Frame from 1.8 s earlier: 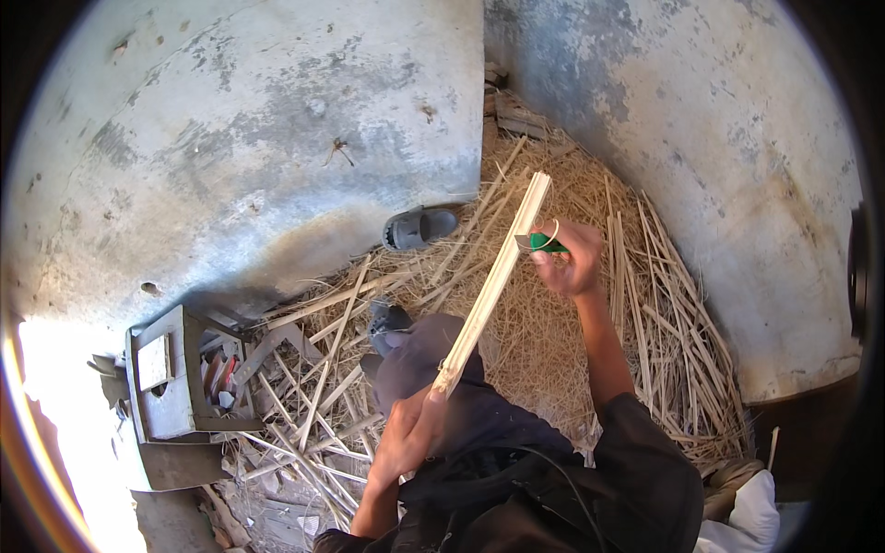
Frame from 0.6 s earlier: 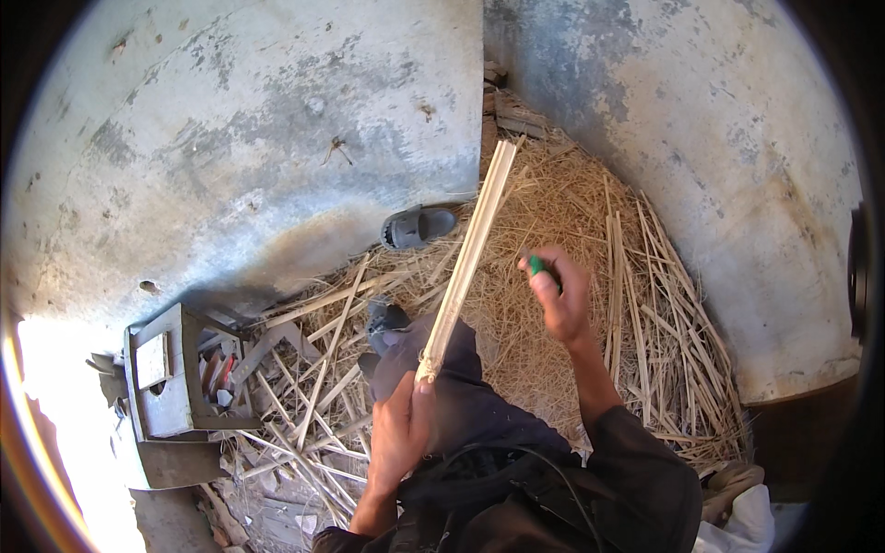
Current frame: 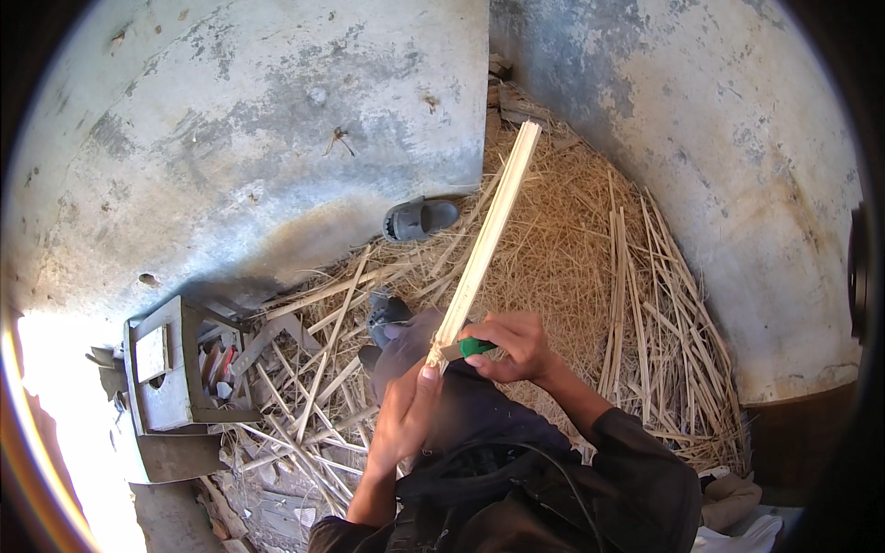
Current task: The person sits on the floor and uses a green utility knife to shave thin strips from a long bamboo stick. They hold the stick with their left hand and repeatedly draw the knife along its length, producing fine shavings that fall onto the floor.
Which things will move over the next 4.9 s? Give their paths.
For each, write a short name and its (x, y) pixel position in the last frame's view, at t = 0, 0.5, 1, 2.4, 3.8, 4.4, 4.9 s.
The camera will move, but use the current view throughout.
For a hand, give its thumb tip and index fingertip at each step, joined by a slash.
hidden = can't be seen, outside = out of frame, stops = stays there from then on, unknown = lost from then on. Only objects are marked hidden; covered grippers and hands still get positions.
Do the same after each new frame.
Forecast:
long bamboo stick: (478, 263) (478, 263) (480, 273) (490, 306) (468, 259) (478, 263) (482, 272)
green utility knife: (473, 347) (478, 341) (501, 308) (568, 238) (479, 322) (491, 308) (497, 297)
left hand: (428, 363)/(438, 392) (427, 362)/(438, 395) (427, 371)/(433, 403) (425, 401)/(430, 425) (430, 357)/(435, 386) (433, 368)/(437, 389) (433, 373)/(437, 387)
right hand: (465, 357)/(466, 335) (469, 350)/(477, 326) (492, 315)/(495, 298) (557, 236)/(553, 224) (472, 332)/(473, 311) (485, 316)/(486, 297) (489, 305)/(494, 285)

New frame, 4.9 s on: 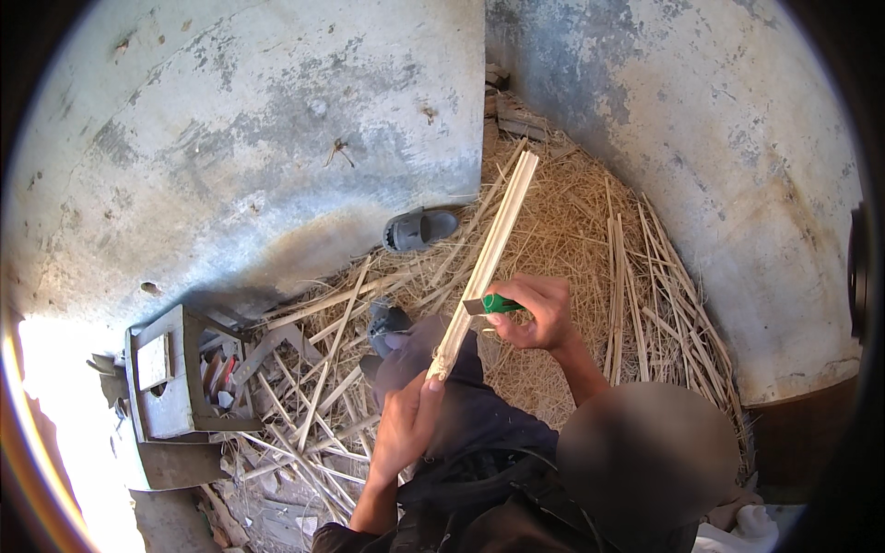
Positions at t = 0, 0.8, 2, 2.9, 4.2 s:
long bamboo stick: (480, 279) (483, 286) (470, 310) (476, 315) (387, 316)
green utility knife: (495, 304) (509, 294) (537, 256) (535, 254) (536, 312)
left hand: (434, 379)/(438, 393) (435, 386)/(441, 392) (424, 400)/(428, 423) (429, 410)/(434, 422) (376, 411)/(394, 432)
right hand: (487, 311)/(492, 292) (499, 301)/(505, 283) (524, 260)/(526, 246) (524, 263)/(525, 244) (526, 319)/(532, 310)

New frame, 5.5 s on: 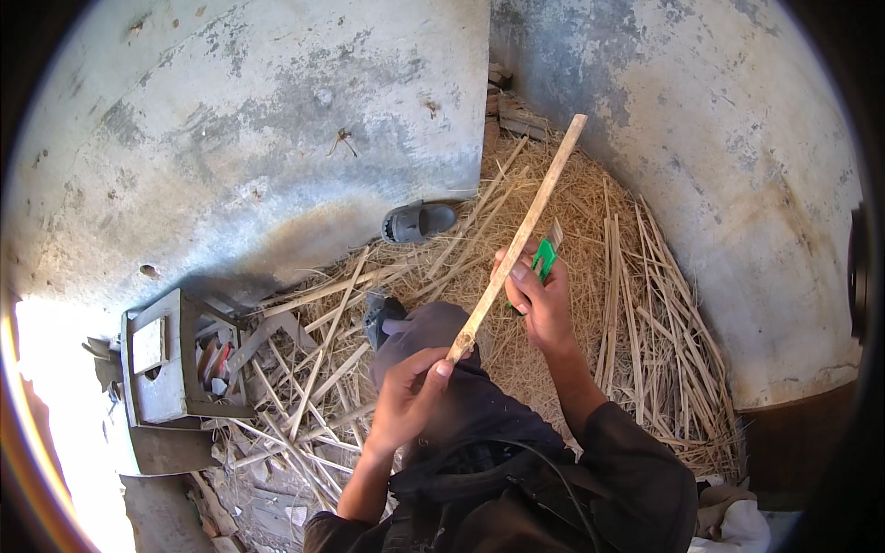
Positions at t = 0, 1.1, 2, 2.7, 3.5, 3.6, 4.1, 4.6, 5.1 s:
long bamboo stick: (506, 265) (487, 252) (468, 274) (490, 261) (483, 264) (482, 265) (480, 267) (476, 295) (474, 305)
green utility knife: (545, 256) (484, 327) (567, 256) (488, 332) (487, 324) (486, 323) (489, 317) (523, 274) (546, 239)
left hand: (446, 363)/(462, 355) (432, 360)/(443, 362) (421, 384)/(427, 389) (435, 382)/(432, 376) (430, 384)/(428, 376) (426, 380)/(427, 374) (426, 383)/(425, 376) (427, 404)/(423, 402) (424, 412)/(419, 409)
right hand: (513, 265)/(498, 253) (478, 335)/(479, 312) (557, 256)/(553, 241) (477, 339)/(483, 319) (477, 328)/(484, 310) (476, 328)/(483, 308) (478, 323)/(485, 302) (513, 279)/(516, 260) (534, 238)/(536, 220)

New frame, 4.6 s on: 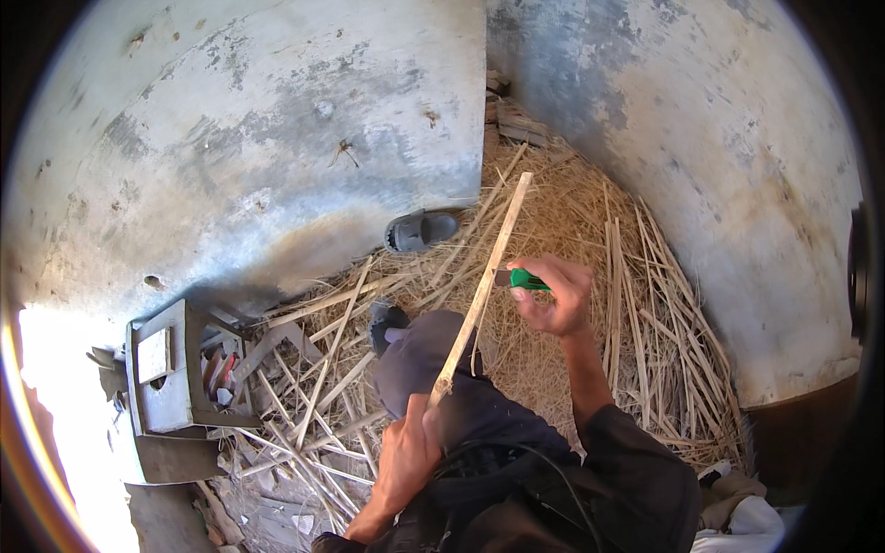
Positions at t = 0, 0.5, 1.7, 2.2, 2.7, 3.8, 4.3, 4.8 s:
long bamboo stick: (478, 301) (476, 312) (450, 288) (465, 267) (472, 254) (479, 254) (487, 259) (488, 262)
green utility knife: (524, 279) (545, 244) (545, 241) (521, 312) (486, 336) (497, 322) (510, 313) (510, 310)
left hand: (433, 410)/(428, 408) (429, 418)/(425, 414) (401, 394)/(428, 423) (416, 372)/(449, 396) (422, 371)/(449, 389) (432, 379)/(434, 385) (437, 386)/(437, 387) (436, 390)/(439, 401)
right hand: (513, 284)/(516, 266) (534, 243)/(535, 226) (545, 254)/(536, 244) (503, 325)/(511, 294) (475, 354)/(482, 321) (484, 341)/(487, 306) (499, 325)/(504, 289) (498, 322)/(504, 286)

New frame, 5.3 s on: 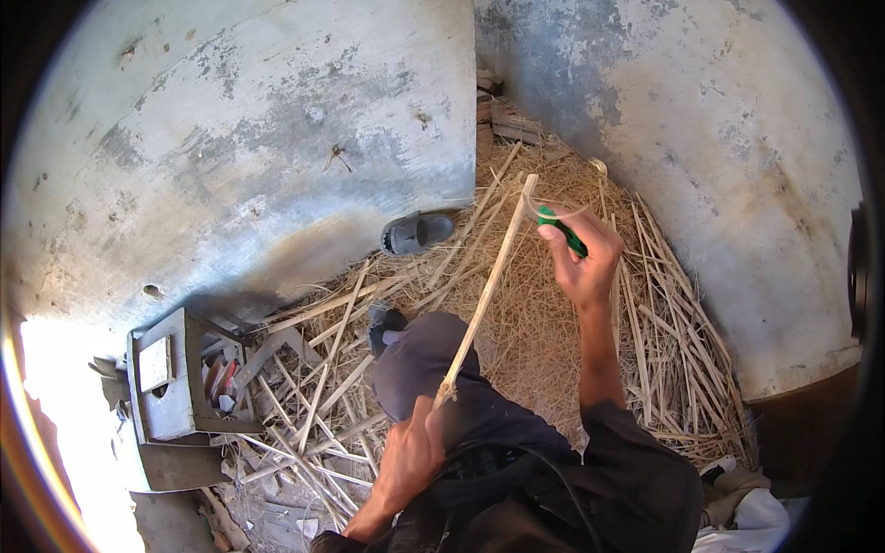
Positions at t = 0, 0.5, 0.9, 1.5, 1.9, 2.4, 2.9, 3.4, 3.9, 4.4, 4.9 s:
long bamboo stick: (484, 300) (474, 301) (471, 303) (475, 320) (458, 328) (463, 309) (503, 330) (513, 343) (527, 342) (525, 338) (509, 335)
green utility knife: (556, 227) (541, 232) (540, 233) (552, 210) (565, 210) (529, 279) (551, 317) (558, 325) (519, 413) (514, 431) (506, 424)
left hand: (434, 408)/(432, 415) (428, 413)/(429, 420) (427, 415)/(427, 419) (431, 424)/(429, 428) (415, 428)/(418, 433) (425, 410)/(438, 418) (442, 425)/(467, 434) (446, 439)/(483, 444) (466, 458)/(475, 438) (465, 463)/(454, 451) (456, 456)/(439, 456)
right hand: (539, 225)/(545, 206) (525, 230)/(527, 213) (523, 231)/(526, 213) (547, 209)/(548, 195) (565, 216)/(557, 216) (526, 279)/(509, 271) (515, 331)/(522, 304) (523, 345)/(527, 319) (505, 427)/(507, 397) (494, 450)/(499, 415) (491, 442)/(499, 406)

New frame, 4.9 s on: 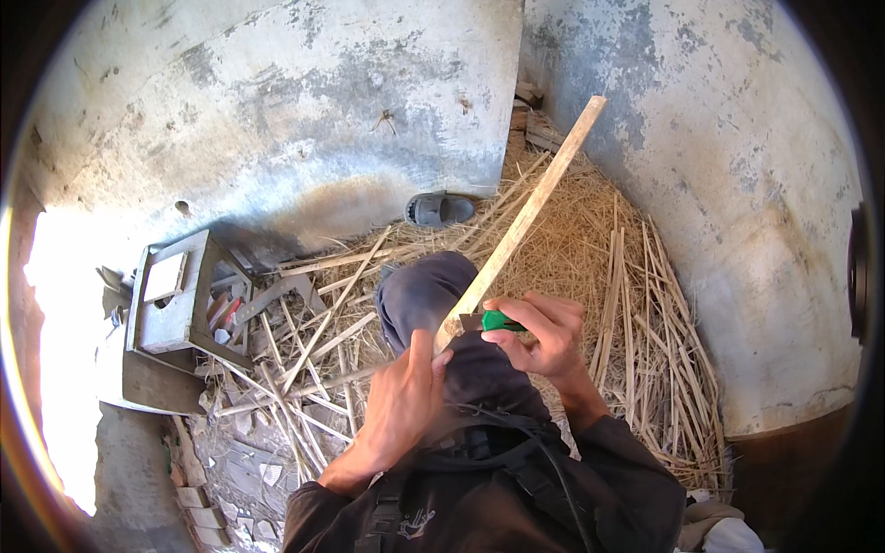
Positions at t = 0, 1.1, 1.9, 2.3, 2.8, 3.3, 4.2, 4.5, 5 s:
long bamboo stick: (509, 242) (509, 262) (513, 260) (520, 302) (499, 267) (514, 261) (511, 260) (502, 264) (491, 294)
green utility knife: (496, 321) (531, 316) (498, 325) (605, 241) (524, 315) (502, 332) (497, 329) (494, 322) (569, 245)
left hand: (445, 353)/(429, 351) (449, 371)/(430, 365) (449, 367)/(438, 370) (444, 388)/(432, 396) (439, 372)/(424, 376) (445, 368)/(436, 369) (442, 368)/(437, 374) (437, 364)/(435, 371) (429, 386)/(424, 392)
right hand: (480, 335)/(493, 303) (517, 323)/(524, 305) (479, 339)/(501, 312) (578, 237)/(580, 235) (505, 327)/(518, 305) (478, 348)/(499, 324) (477, 344)/(501, 318) (475, 337)/(501, 312) (550, 241)/(558, 232)

